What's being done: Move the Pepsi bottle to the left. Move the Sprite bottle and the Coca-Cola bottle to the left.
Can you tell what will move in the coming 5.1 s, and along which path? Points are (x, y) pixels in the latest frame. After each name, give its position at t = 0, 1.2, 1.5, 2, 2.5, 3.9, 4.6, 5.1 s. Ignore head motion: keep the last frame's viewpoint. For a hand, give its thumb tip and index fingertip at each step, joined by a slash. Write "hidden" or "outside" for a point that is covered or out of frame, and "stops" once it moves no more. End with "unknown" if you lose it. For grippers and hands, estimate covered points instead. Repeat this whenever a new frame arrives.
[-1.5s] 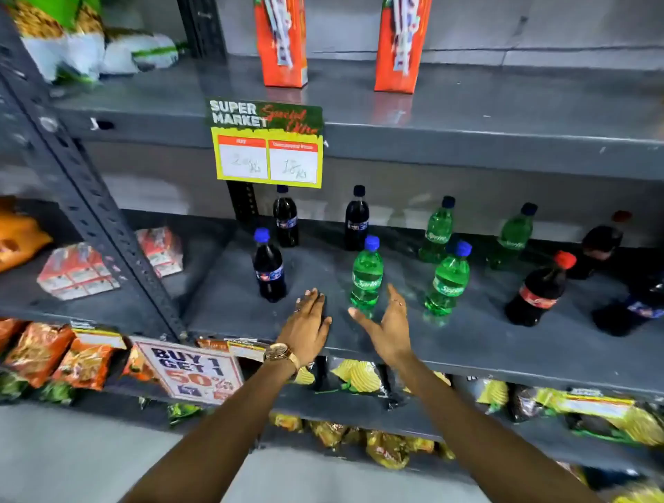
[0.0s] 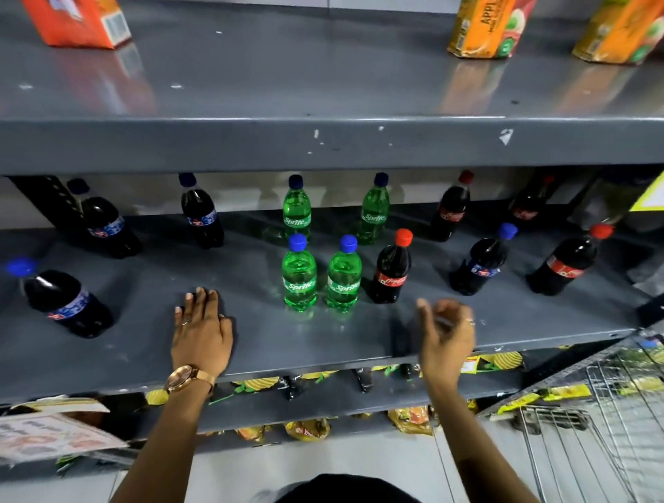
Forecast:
green Sprite bottle: (343, 276) (343, 276) (343, 276) (343, 276) (343, 276) (392, 274) stops
Pepsi bottle with blue cap: (482, 261) (216, 318) (193, 287) stops
Coca-Cola bottle with red cap: (391, 270) (391, 270) (391, 270) (391, 270) (391, 270) (489, 265) stops
left hand: (221, 317)/(209, 292) (164, 335)/(158, 304) (166, 336)/(162, 306) (165, 335)/(160, 303) (277, 382)/(279, 348) (412, 296)/(377, 296) stops
right hand: (421, 302)/(436, 303) (199, 351)/(218, 330) (172, 319)/(202, 296) (171, 318)/(205, 295) (327, 326)/(343, 324) (467, 289)/(480, 268) (462, 288)/(484, 275) (459, 289)/(484, 275)

